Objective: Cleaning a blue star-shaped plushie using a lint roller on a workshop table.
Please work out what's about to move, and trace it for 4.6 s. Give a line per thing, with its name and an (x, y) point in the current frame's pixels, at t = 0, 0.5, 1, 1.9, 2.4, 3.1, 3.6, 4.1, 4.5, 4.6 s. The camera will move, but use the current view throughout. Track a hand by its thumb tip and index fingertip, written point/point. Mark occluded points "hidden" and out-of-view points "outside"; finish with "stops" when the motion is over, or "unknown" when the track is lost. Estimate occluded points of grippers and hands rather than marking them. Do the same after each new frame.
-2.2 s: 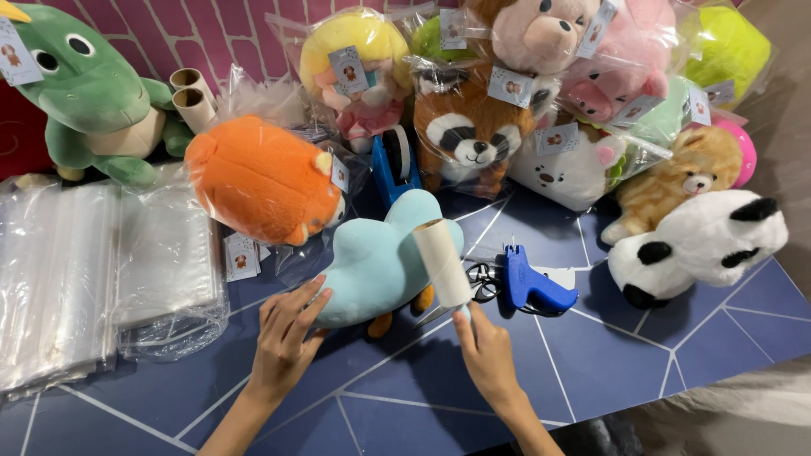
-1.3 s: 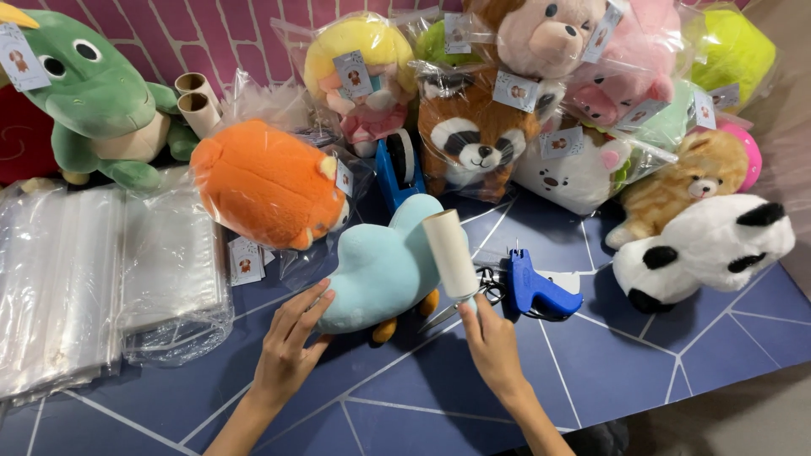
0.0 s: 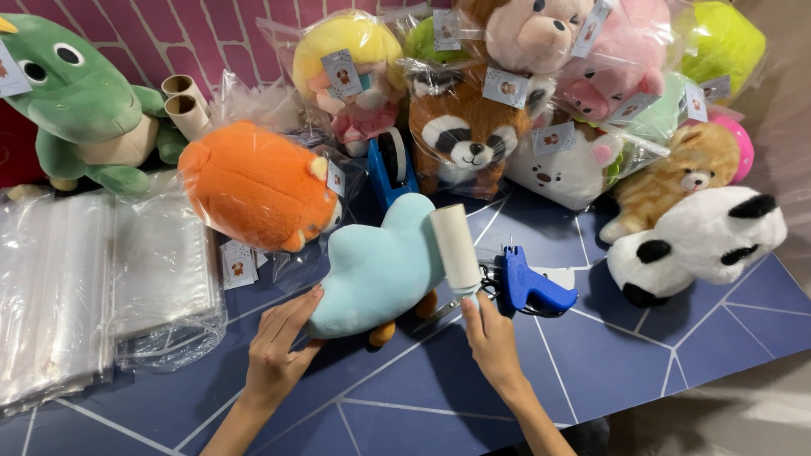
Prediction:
white lint roller: (456, 248) (428, 299) (389, 319) (398, 278) (416, 269) (403, 295) (416, 282) (404, 299) (414, 287) (421, 276)
left hand: (325, 324)/(317, 296) (320, 327)/(301, 302) (319, 327)/(304, 301) (310, 316)/(312, 303) (306, 317)/(315, 303) (311, 320)/(318, 304) stops
right hand: (465, 303)/(464, 318) (453, 342)/(447, 324) (429, 350)/(433, 335) (430, 315)/(426, 294) (439, 315)/(439, 299) (436, 332)/(438, 310) (442, 327)/(443, 305) (438, 337)/(441, 317) (443, 328)/(444, 306) (444, 324)/(446, 300)

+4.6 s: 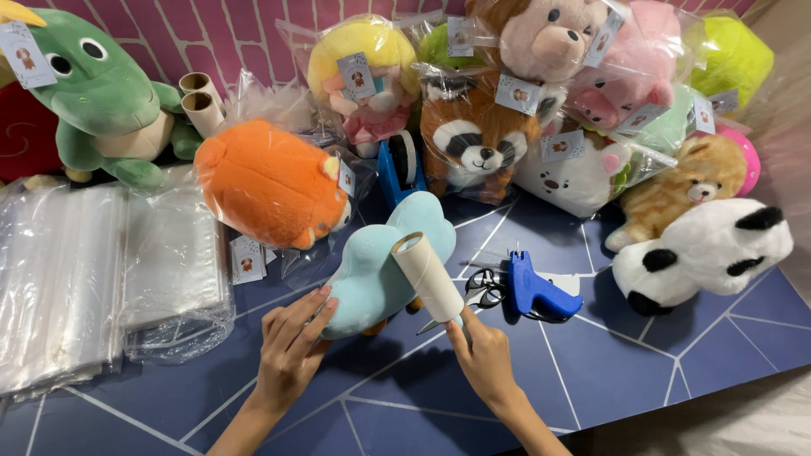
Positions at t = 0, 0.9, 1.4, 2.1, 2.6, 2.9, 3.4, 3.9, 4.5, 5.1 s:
white lint roller: (428, 279) (411, 300) (406, 287) (421, 263) (419, 258) (424, 251) (420, 251) (403, 266) (455, 218) (452, 241)
left hand: (322, 320)/(333, 305) (322, 320)/(334, 305) (321, 320)/(330, 302) (329, 322)/(331, 304) (330, 322)/(330, 303) (330, 322)/(330, 303) (333, 323)/(329, 301) (330, 321)/(326, 299) (324, 320)/(320, 296) (329, 326)/(311, 291)
right hand: (451, 327)/(452, 303) (443, 339)/(445, 318) (437, 327)/(437, 312) (446, 309)/(445, 292) (442, 305)/(439, 282) (449, 296)/(445, 280) (445, 298)/(443, 288) (435, 307)/(437, 303) (467, 274)/(461, 290) (463, 289)/(454, 304)

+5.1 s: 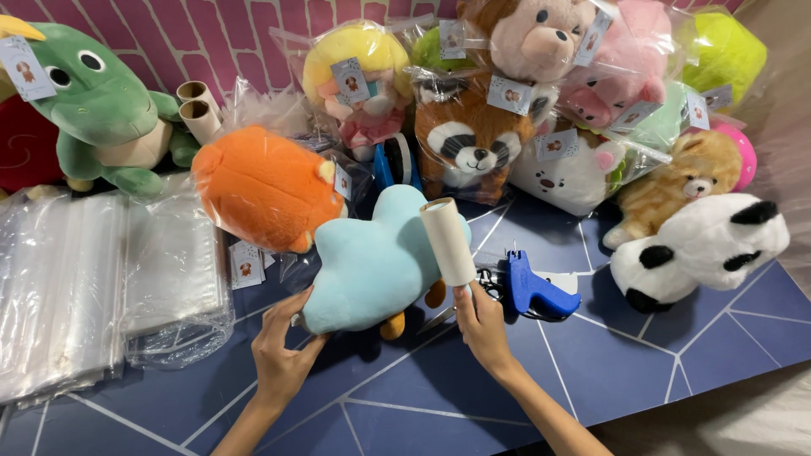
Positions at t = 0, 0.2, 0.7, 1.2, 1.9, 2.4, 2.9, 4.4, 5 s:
light blue cloud-shaped plushie: (378, 262) (379, 262) (372, 262) (352, 257) (351, 258) (356, 258) (362, 256) (373, 263) (370, 263)
white lint roller: (449, 242) (416, 267) (483, 235) (418, 263) (453, 233) (440, 244) (397, 286) (400, 262) (440, 218)
left hand: (328, 328)/(310, 294) (330, 328)/(311, 298) (319, 322)/(299, 294) (304, 315)/(279, 303) (317, 319)/(283, 297) (326, 330)/(284, 298) (324, 328)/(289, 301) (320, 322)/(314, 313) (322, 322)/(316, 311)
right hand: (460, 289)/(452, 305) (435, 316)/(428, 306) (485, 284)/(477, 305) (438, 313)/(433, 305) (458, 283)/(449, 287) (453, 293)/(448, 293) (430, 325)/(432, 307) (428, 308)/(423, 291) (452, 277)/(449, 291)

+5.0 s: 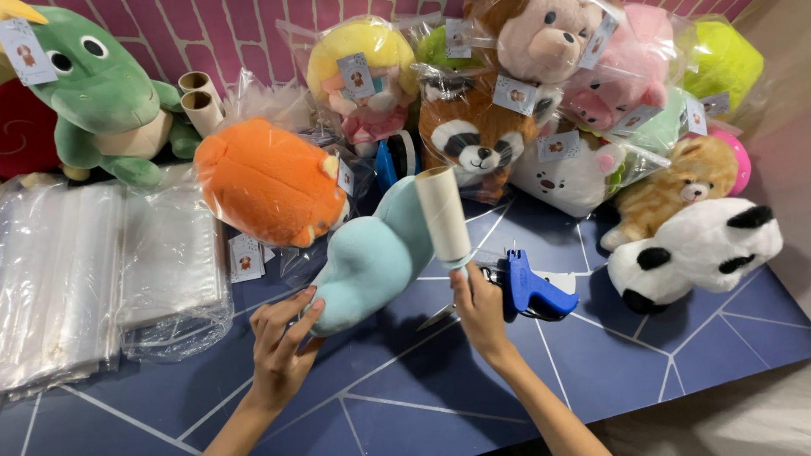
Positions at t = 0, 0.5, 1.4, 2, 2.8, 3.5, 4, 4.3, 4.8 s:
light blue cloud-shaped plushie: (374, 258) (378, 258) (359, 244) (365, 244) (372, 249) (398, 244) (381, 254) (335, 265) (408, 241)
white lint roller: (444, 215) (464, 209) (416, 254) (419, 254) (464, 230) (391, 315) (478, 243) (470, 241) (545, 229)
left hand: (324, 317)/(319, 306) (321, 318)/(320, 307) (312, 309)/(284, 274) (309, 313)/(286, 277) (318, 313)/(305, 297) (368, 319)/(344, 300) (355, 331)/(327, 312) (323, 345)/(308, 341) (457, 297)/(474, 284)
right hand: (455, 274)/(450, 288) (471, 261)/(463, 280) (440, 293)/(439, 276) (441, 295)/(439, 277) (465, 282)/(458, 293) (431, 353)/(421, 341) (483, 295)/(469, 311) (480, 291)/(466, 306) (531, 280)/(506, 291)

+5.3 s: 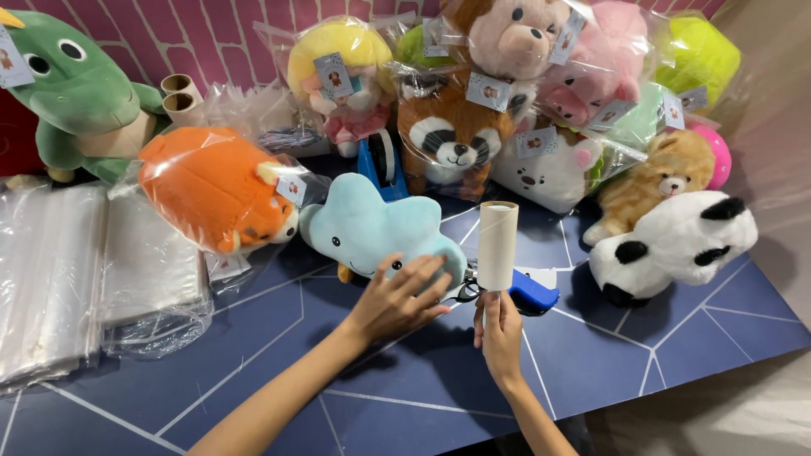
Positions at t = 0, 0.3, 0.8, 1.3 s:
white lint roller: (497, 247) (492, 246) (500, 248) (421, 260)
left hand: (445, 298)/(441, 274) (292, 248)/(307, 205) (319, 262)/(319, 231) (326, 297)/(304, 272)
right hand: (492, 294)/(478, 312) (489, 293)/(474, 310) (494, 295)/(478, 310) (445, 304)/(444, 294)

